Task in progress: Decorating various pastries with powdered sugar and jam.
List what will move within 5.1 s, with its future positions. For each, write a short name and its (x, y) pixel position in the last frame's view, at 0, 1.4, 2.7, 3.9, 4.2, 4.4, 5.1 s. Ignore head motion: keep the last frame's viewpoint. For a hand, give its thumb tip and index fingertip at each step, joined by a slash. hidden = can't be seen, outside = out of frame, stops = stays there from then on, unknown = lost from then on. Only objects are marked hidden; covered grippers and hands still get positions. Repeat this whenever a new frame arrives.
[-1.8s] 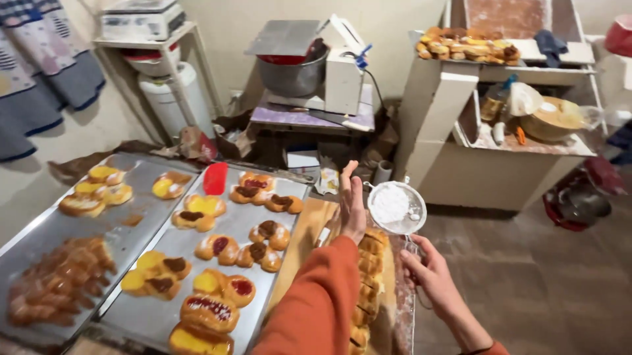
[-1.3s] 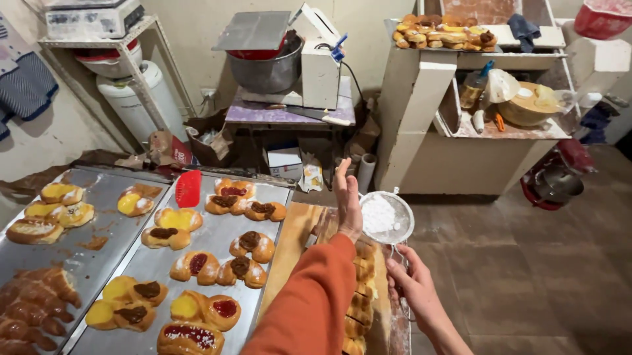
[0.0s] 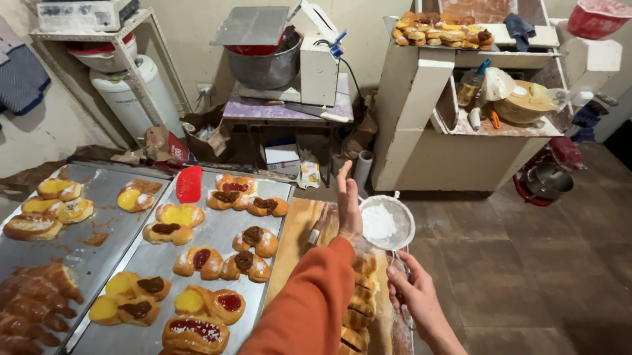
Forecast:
small metal sieve: (386, 223) (383, 269) (384, 304) (384, 349) outside outside (372, 301)
left hand: (348, 180)/(349, 161) (336, 225)/(340, 200) (321, 276)/(327, 238) outside/(307, 302) outside/(303, 312) outside/(305, 313) (303, 284)/(306, 239)
right hand: (390, 270)/(392, 253) (387, 324)/(388, 304) outside/(391, 344) outside outside outside outside/(384, 339)

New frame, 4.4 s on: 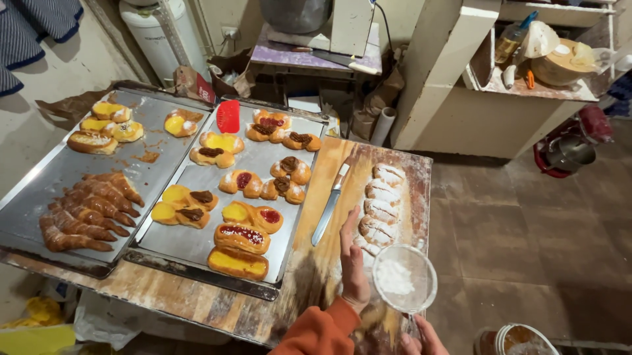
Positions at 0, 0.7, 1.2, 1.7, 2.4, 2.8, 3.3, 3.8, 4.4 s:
small metal sieve: (404, 278) (405, 218) (419, 178) (426, 148) (423, 152) (418, 137) (421, 200) (413, 241) (396, 208)
left hand: (352, 247)/(355, 211) (361, 181)/(359, 151) (380, 139)/(374, 121) (389, 106)/(383, 93) (391, 109)/(385, 95) (386, 97)/(379, 84) (394, 155)/(392, 134) (374, 195)/(371, 169) (359, 177)/(351, 152)
right hand: (405, 334)/(412, 314) (407, 270)/(412, 249) (418, 224)/(422, 208) (426, 188)/(426, 177) (424, 190)/(422, 179) (417, 174)/(418, 163) (426, 250)/(425, 233) (417, 296)/(421, 276) (406, 256)/(407, 237)

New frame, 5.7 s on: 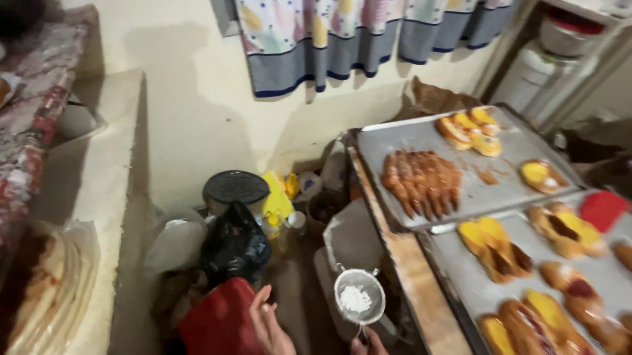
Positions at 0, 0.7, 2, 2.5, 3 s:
left hand: (264, 306)/(266, 292) (246, 311)/(245, 299) outside outside outside

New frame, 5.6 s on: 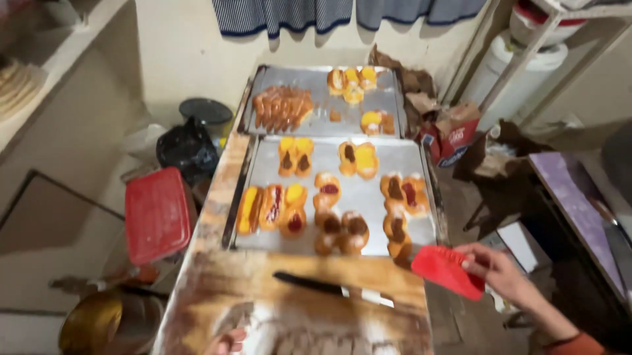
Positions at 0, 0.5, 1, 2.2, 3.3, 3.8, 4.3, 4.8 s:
red plastic dough scraper: (447, 271) (402, 325) (380, 330) (372, 342) (376, 347) (376, 348) (382, 352) outside
long row of sugar-dusted croissants: (346, 346) (346, 346) (346, 346) outside outside outside outside outside
right hand: (465, 263)/(456, 254) (417, 321)/(412, 310) (391, 325)/(386, 315) (376, 344)/(368, 339) (378, 354)/(370, 347) (379, 354)/(371, 347) outside/(376, 349) outside

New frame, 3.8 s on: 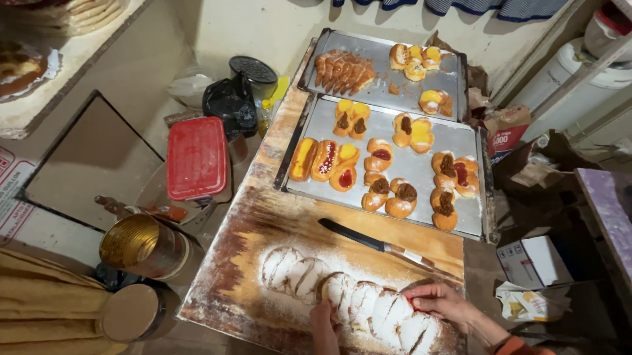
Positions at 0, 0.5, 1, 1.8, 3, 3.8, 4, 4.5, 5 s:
red plastic dough scraper: (409, 299) (416, 302) outside outside outside outside outside outside outside
long row of sugar-dusted croissants: (381, 313) (384, 309) (455, 319) outside hidden hidden hidden hidden hidden
left hand: (323, 302)/(331, 309) (323, 296)/(330, 289) (400, 269)/(408, 262) outside unknown
right hand: (413, 303)/(404, 297) (419, 306)/(410, 298) (504, 338)/(487, 324) outside outside unknown

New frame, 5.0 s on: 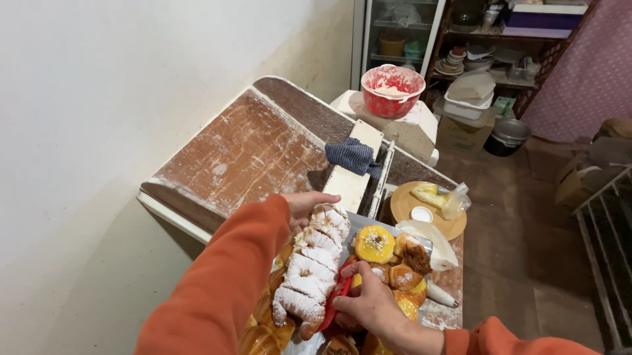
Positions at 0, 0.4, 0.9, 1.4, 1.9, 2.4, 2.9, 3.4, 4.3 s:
red plastic dough scraper: (337, 294) (339, 293) (344, 293) (389, 285) (377, 320) outside outside hidden hidden
left hand: (340, 198)/(341, 220) (346, 203)/(337, 215) (347, 205)/(332, 217) (314, 202)/(307, 212) (219, 324)/(217, 314) unknown
right hand: (335, 302)/(344, 279) (339, 301)/(346, 279) (349, 300)/(356, 274) (405, 292)/(403, 264) (419, 302)/(399, 291) outside outside unknown

